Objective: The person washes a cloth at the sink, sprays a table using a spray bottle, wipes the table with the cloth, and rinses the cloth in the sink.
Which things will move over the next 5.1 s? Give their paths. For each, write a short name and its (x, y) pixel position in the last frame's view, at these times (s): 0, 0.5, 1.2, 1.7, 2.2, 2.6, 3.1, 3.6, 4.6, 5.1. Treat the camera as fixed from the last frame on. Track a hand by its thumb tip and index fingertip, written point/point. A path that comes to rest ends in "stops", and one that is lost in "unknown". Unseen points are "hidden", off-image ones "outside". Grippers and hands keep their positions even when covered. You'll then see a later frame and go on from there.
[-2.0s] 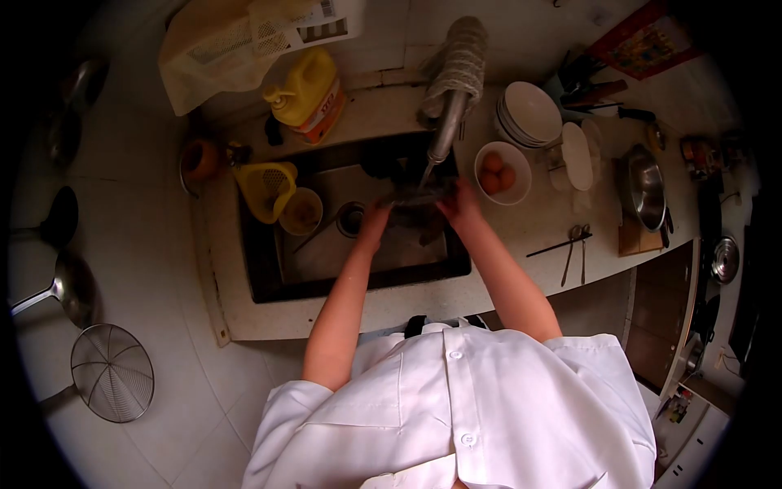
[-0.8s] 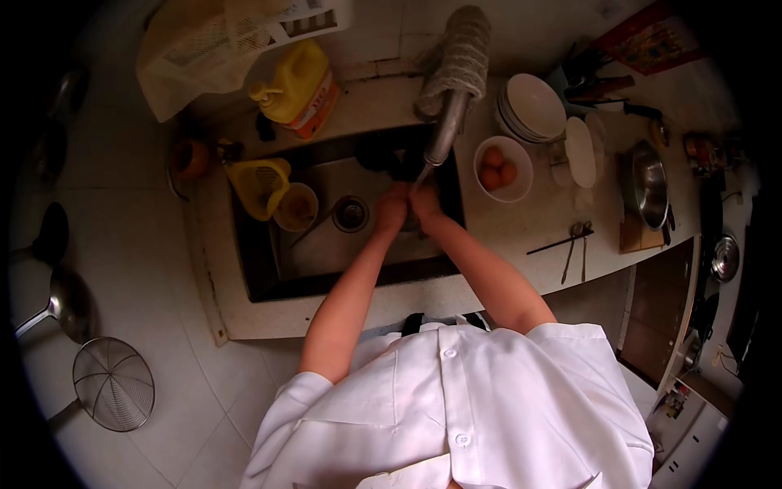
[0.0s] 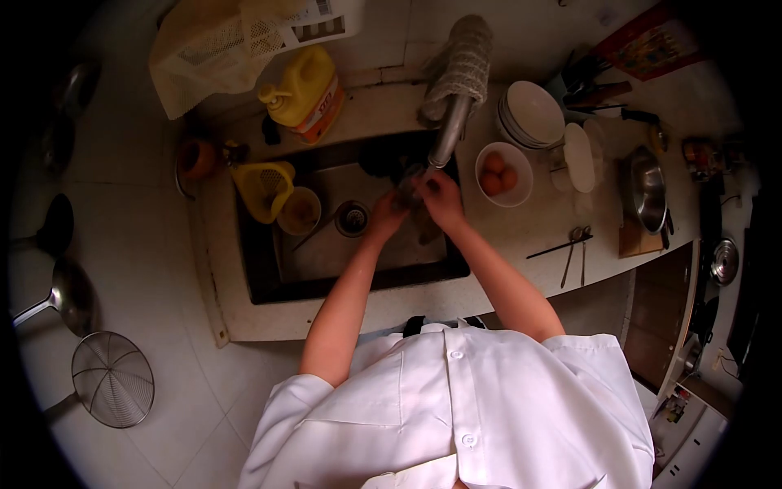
dark gray cloth: (411, 192) (420, 193) (413, 201) (411, 208) (409, 227) (408, 210) (413, 205) (419, 219) (416, 217) (406, 214)
left hand: (414, 209)/(405, 189) (425, 215)/(412, 181) (414, 189)/(409, 187) (393, 185)/(383, 185) (406, 194)/(408, 203) (399, 189)/(412, 193) (404, 178)/(412, 187) (416, 194)/(409, 191) (410, 187)/(409, 204) (399, 213)/(390, 202)
right hand: (415, 184)/(417, 179) (434, 163)/(432, 166) (424, 183)/(411, 182) (412, 187)/(406, 188) (407, 185)/(410, 198) (416, 190)/(414, 185) (414, 183)/(412, 193) (414, 196)/(412, 201) (410, 192)/(412, 190) (411, 211)/(412, 200)

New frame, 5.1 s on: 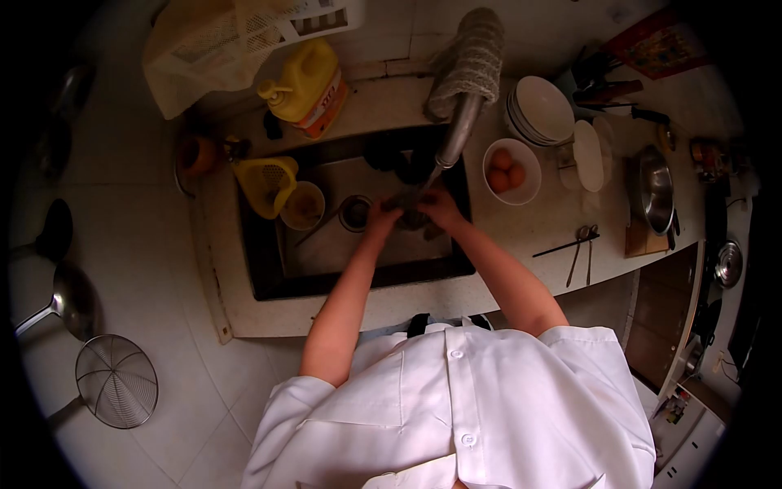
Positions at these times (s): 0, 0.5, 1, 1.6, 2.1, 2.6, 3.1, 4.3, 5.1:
dark gray cloth: (411, 209) (412, 207) (412, 209) (409, 201) (412, 214) (415, 205) (420, 195) (428, 204) (413, 229)
left hand: (404, 209)/(394, 197) (408, 212)/(393, 202) (403, 206)/(397, 202) (402, 216)/(394, 200) (406, 207)/(402, 193) (413, 198)/(417, 189) (428, 209)/(422, 186) (413, 207)/(406, 193) (404, 196)/(408, 202)
right hand: (416, 206)/(417, 195) (427, 198)/(427, 193) (421, 209)/(420, 203) (425, 194)/(428, 189) (415, 209)/(414, 198) (414, 204)/(414, 195) (435, 176)/(438, 180) (449, 188)/(439, 188) (410, 194)/(410, 201)

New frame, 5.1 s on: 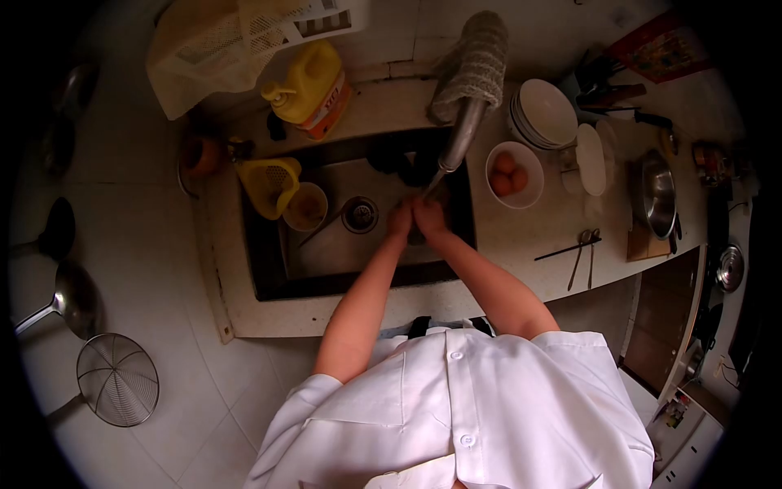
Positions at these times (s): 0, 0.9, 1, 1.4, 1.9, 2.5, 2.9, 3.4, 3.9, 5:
dark gray cloth: (415, 231) (414, 210) (423, 211) (426, 221) (418, 222) (421, 189) (431, 222) (414, 215) (412, 214) (412, 200)
left hand: (406, 199)/(410, 204) (401, 196)/(412, 197) (406, 193)/(416, 193) (426, 190)/(422, 194) (419, 199)/(425, 208) (419, 194)/(427, 197) (425, 199)/(425, 202) (395, 211)/(397, 201) (392, 199)/(392, 197) (407, 215)/(380, 186)
right hand: (413, 197)/(413, 203) (431, 195)/(435, 187) (440, 188)/(441, 184) (418, 193)/(411, 205) (419, 202)/(425, 207) (416, 194)/(420, 185) (425, 193)/(426, 193) (430, 203)/(434, 194) (430, 201)/(430, 193) (423, 186)/(423, 183)

